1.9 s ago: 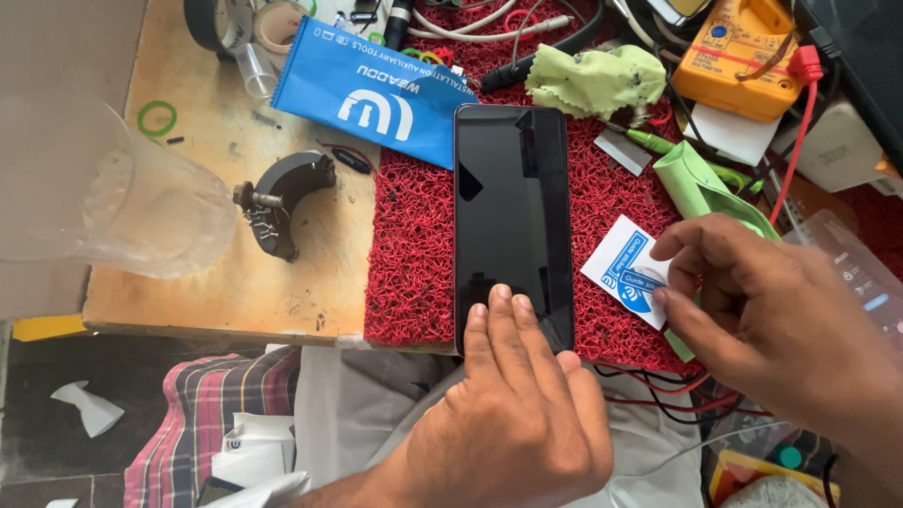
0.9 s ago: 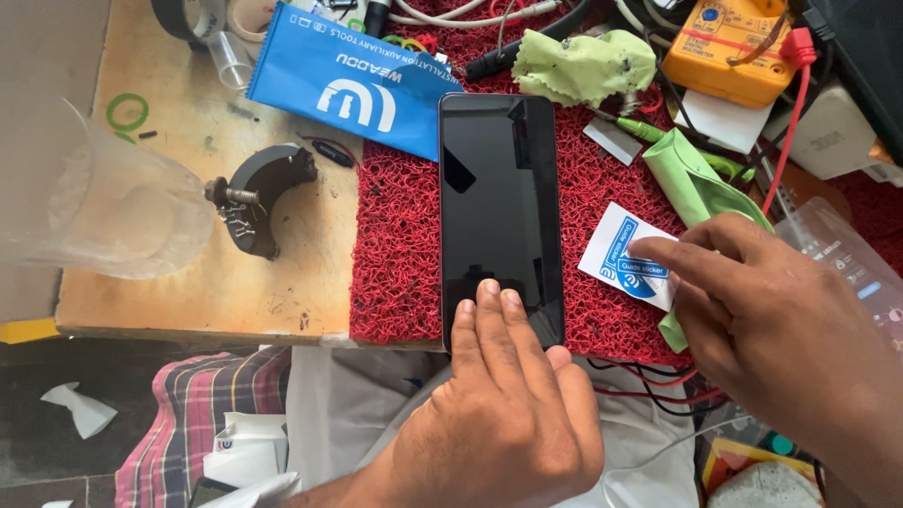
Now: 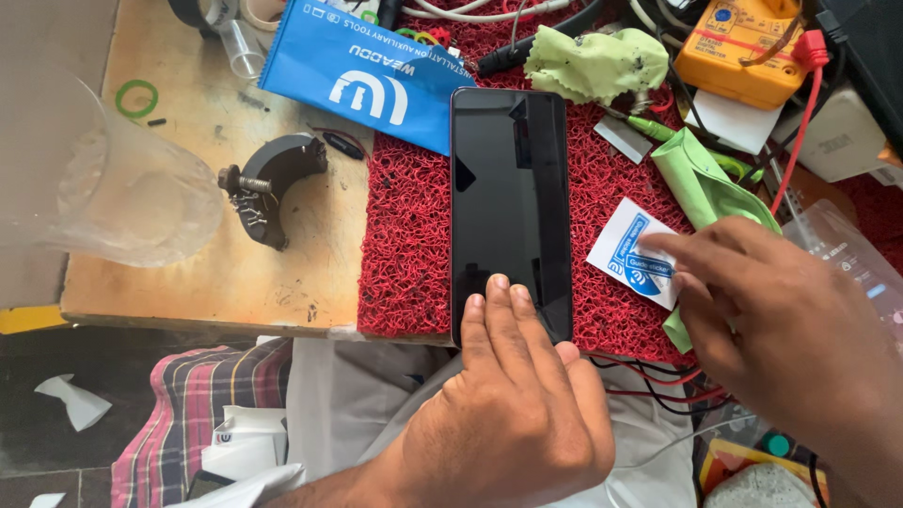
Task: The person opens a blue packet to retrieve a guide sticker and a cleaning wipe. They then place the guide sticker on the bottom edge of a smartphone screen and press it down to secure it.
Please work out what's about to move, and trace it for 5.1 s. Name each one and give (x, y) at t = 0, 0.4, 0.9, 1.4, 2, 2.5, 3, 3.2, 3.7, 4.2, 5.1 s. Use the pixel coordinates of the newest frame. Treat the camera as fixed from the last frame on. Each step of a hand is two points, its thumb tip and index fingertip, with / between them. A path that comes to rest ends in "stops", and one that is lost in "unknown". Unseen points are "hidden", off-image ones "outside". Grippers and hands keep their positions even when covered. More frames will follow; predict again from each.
blue guide sticker strip: (649, 265) (642, 283) (645, 285) hidden hidden hidden (656, 268) (657, 277) (660, 262) (655, 268) (652, 281)
white sticker backing card: (638, 253) (631, 270) (631, 271) (626, 265) stops
right hand: (677, 290)/(653, 238) (659, 290)/(653, 240) (661, 309)/(644, 258) (669, 325)/(635, 240) (670, 269)/(665, 249) (701, 290)/(690, 267) (675, 258)/(666, 223) (654, 269)/(671, 224) (633, 287)/(637, 233) (609, 299)/(628, 229) (624, 315)/(630, 267)

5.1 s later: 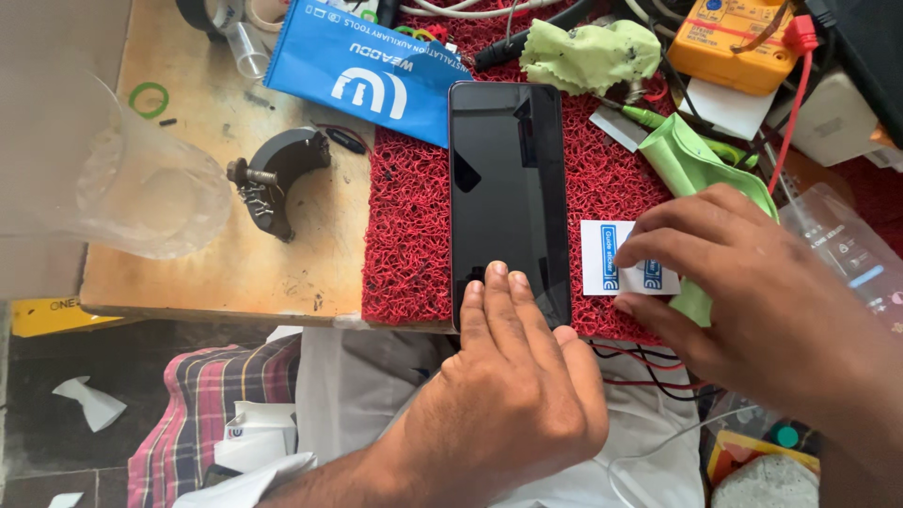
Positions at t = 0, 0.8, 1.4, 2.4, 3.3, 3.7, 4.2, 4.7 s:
blue guide sticker strip: (652, 274) (649, 260) (646, 260) (639, 284) (651, 275) (657, 270) (662, 242) (660, 244)
right hand: (624, 308)/(629, 261) (609, 283)/(622, 224) (607, 279)/(615, 222) (603, 267)/(601, 216) (616, 272)/(612, 231) (651, 307)/(651, 242) (668, 290)/(662, 260) (672, 297)/(649, 266)

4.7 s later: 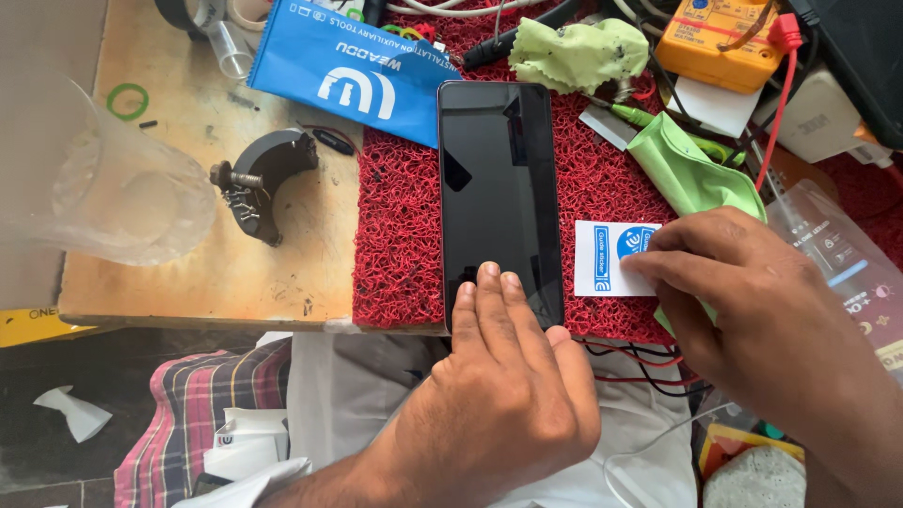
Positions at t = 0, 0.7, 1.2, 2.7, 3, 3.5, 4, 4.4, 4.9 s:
blue guide sticker strip: (646, 240) (645, 241) (643, 236) (696, 262) (707, 270) (634, 311) (608, 324) (613, 295) (596, 293)
white sticker backing card: (619, 260) (622, 262) (618, 258) (609, 260) (607, 231) stops
left hand: (542, 323)/(500, 332) (543, 326)/(500, 328) (536, 324)/(502, 327) (529, 333)/(504, 329) (529, 329)/(495, 334) (542, 322)/(499, 335) (549, 314)/(505, 325) (562, 307)/(505, 343) (541, 292)/(493, 341)
right hand: (658, 292)/(636, 262) (670, 281)/(631, 263) (675, 285)/(631, 261) (718, 257)/(610, 260) (755, 241)/(661, 222) (688, 300)/(659, 280) (621, 317)/(619, 291) (612, 309)/(607, 269) (589, 299)/(592, 256)

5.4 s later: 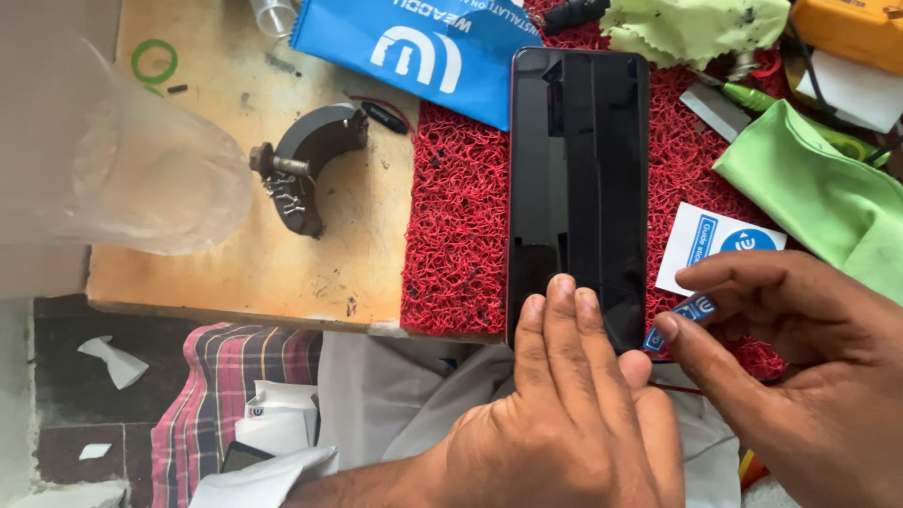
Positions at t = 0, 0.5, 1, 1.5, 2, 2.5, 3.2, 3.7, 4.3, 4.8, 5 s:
blue guide sticker strip: (681, 319) (677, 316) (675, 313) (676, 311) (678, 311) (678, 303) (673, 323) (674, 317) (738, 308) (757, 270) (773, 269)
white sticker backing card: (720, 251) (720, 251) (720, 251) (720, 251) (720, 251) (720, 251) (720, 251) (720, 251) (720, 251) (720, 257) (720, 269)
left hand: (635, 335)/(563, 376) (631, 335)/(559, 366) (622, 326)/(553, 363) (625, 326)/(558, 360) (622, 323)/(557, 358) (625, 324)/(556, 356) (622, 317)/(555, 351) (624, 314)/(552, 351) (619, 336)/(553, 358) (621, 344)/(565, 348) (622, 344)/(564, 347)
right hand: (670, 324)/(688, 276) (671, 320)/(689, 274) (667, 315)/(688, 270) (666, 312)/(687, 270) (669, 312)/(688, 269) (664, 309)/(685, 262) (691, 290)/(704, 257) (708, 288)/(722, 262) (750, 333)/(771, 301) (784, 290)/(790, 258) (798, 288)/(792, 249)

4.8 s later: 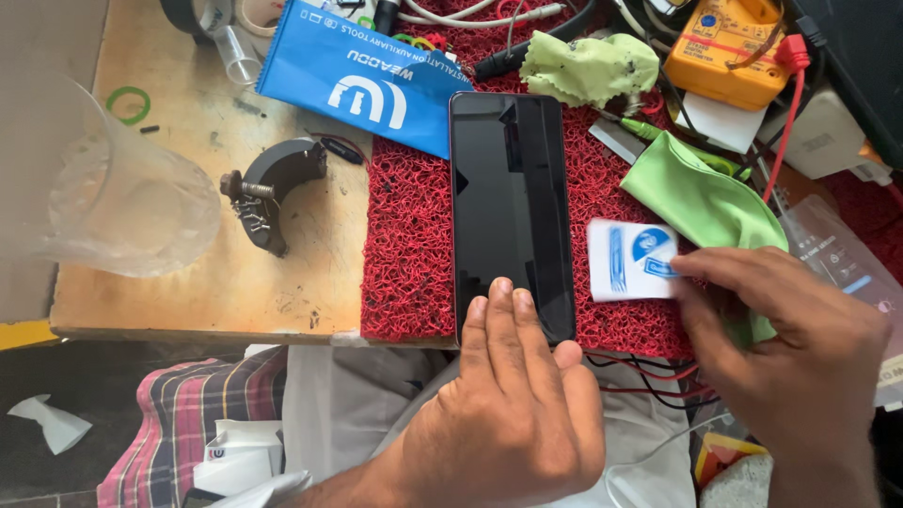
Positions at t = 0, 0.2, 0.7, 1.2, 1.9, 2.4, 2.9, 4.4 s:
blue guide sticker strip: (663, 270) (675, 267) (691, 258) (684, 245) (650, 274) (660, 277) (651, 281) (623, 281)
white sticker backing card: (635, 261) (636, 272) (648, 270) (646, 256) (630, 292) (631, 298) (631, 296) (609, 294)
right hand: (685, 285)/(685, 257) (695, 281)/(685, 250) (688, 274)/(705, 214) (670, 270)/(680, 248) (677, 287)/(639, 250) (668, 288)/(646, 249) (675, 311)/(644, 264) (637, 299)/(622, 260)

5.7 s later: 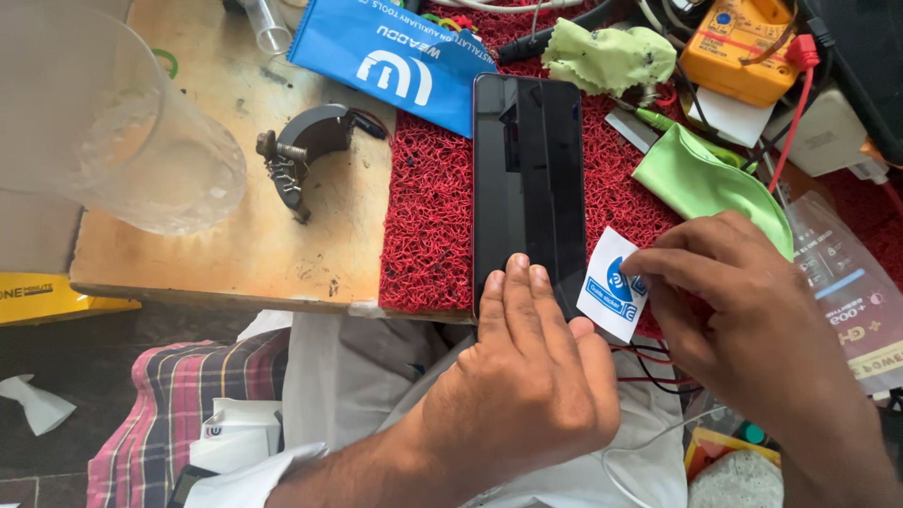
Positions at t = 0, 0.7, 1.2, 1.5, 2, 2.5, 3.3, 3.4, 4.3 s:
blue guide sticker strip: (639, 285) (639, 285) (674, 303) (691, 295) (729, 218) (722, 195) (634, 313) (634, 313) (625, 311)
white sticker backing card: (617, 284) (618, 283) (615, 283) (611, 275) (611, 275) (634, 225) (639, 216) stops
left hand: (571, 313)/(525, 326) (570, 311)/(527, 318) (567, 310)/(528, 315) (572, 320)/(541, 321) (590, 347)/(556, 345) (594, 350)/(563, 341) (603, 335)/(560, 332) (603, 336)/(558, 332) (597, 330)/(553, 329)
right hand: (652, 292)/(634, 262) (660, 314)/(634, 266) (670, 330)/(629, 263) (676, 359)/(676, 240) (652, 319)/(693, 243) (654, 281)/(696, 224) (644, 320)/(650, 275) (643, 321)/(647, 277) (625, 322)/(635, 281)

